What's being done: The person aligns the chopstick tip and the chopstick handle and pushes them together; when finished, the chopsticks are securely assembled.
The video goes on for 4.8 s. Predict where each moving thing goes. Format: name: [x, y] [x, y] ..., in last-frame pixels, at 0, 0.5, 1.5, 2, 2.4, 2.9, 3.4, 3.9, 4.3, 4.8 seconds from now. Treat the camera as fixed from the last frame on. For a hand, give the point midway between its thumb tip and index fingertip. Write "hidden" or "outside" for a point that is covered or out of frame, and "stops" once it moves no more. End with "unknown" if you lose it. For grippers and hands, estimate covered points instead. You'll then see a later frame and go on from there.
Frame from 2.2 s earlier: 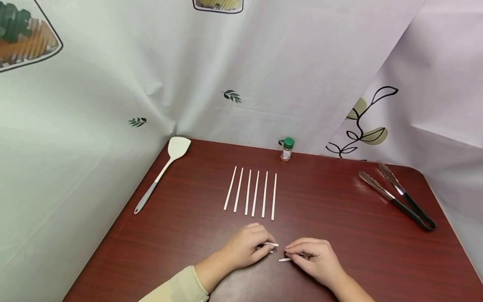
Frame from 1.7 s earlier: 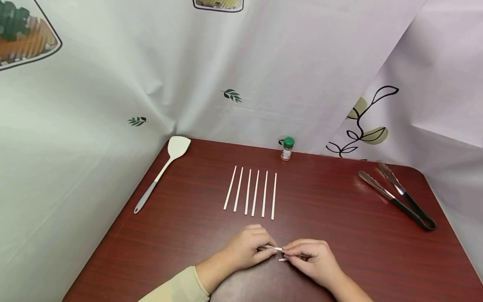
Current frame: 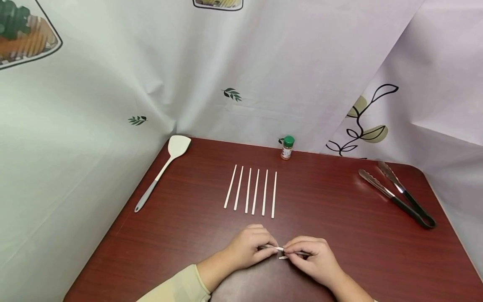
white chopstick handle: [269, 246] [271, 247] [273, 249] [271, 247] [277, 241] [286, 241] [286, 252] [293, 242] [289, 232] [286, 232]
white chopstick tip: [299, 253] [299, 253] [299, 255] [298, 253] [306, 239] [306, 222] [302, 224] [295, 209] [291, 202] [287, 205]
left hand: [276, 253] [275, 254] [277, 257] [277, 253] [275, 245] [280, 256] [283, 273] [294, 258] [290, 245] [286, 243]
right hand: [284, 258] [287, 259] [283, 260] [284, 257] [294, 244] [306, 224] [303, 223] [293, 204] [288, 199] [283, 202]

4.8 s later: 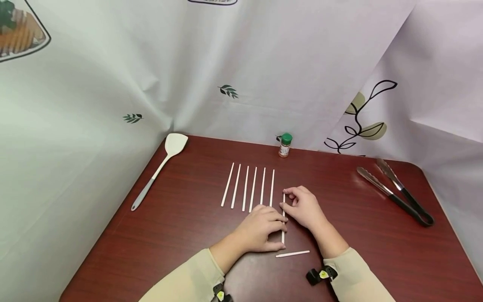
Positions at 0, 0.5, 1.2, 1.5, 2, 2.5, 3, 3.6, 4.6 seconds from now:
white chopstick handle: [283, 231] [282, 221] [280, 210] stops
white chopstick tip: [284, 204] [283, 194] [282, 187] stops
left hand: [283, 242] [282, 235] [280, 224] [280, 221] [279, 219] [280, 217] [281, 219] [276, 230] [261, 247]
right hand: [281, 200] [279, 200] [277, 200] [277, 200] [277, 198] [279, 198] [285, 196] [289, 211] [284, 261]

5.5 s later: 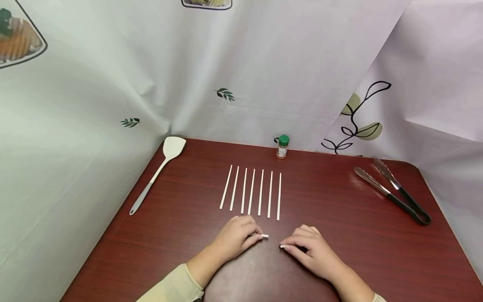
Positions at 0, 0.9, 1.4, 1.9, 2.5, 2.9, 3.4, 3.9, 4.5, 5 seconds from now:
white chopstick handle: [258, 235] [262, 239] [265, 244] [267, 248] [266, 248] [266, 249] [266, 251] [268, 248] stops
white chopstick tip: [287, 246] [287, 242] [295, 249] [295, 251] [295, 253] [296, 253] [295, 255] [297, 251] stops
left hand: [259, 239] [264, 244] [269, 250] [272, 255] [270, 254] [269, 255] [269, 258] [268, 253] [270, 251] [272, 250]
right hand: [280, 250] [284, 248] [282, 254] [279, 256] [281, 259] [281, 260] [280, 262] [283, 256] stops

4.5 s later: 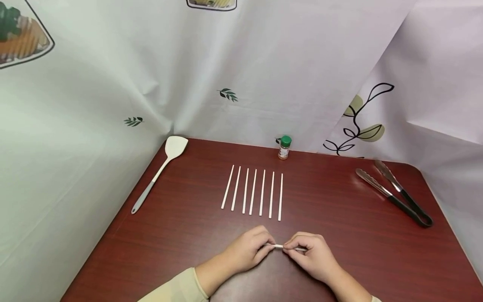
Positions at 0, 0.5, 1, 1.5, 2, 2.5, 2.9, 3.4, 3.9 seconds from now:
white chopstick handle: [269, 245] [271, 245] [277, 240] [284, 241] [285, 248] [289, 250] [290, 246] [293, 232] [294, 218]
white chopstick tip: [298, 248] [298, 248] [305, 239] [303, 221] [299, 221] [296, 218] [294, 215] [294, 204] [293, 192]
left hand: [272, 251] [273, 250] [272, 245] [279, 255] [284, 263] [289, 265] [290, 258] [294, 243] [295, 227]
right hand: [282, 254] [283, 253] [292, 241] [301, 221] [298, 219] [292, 219] [289, 216] [290, 203] [289, 194]

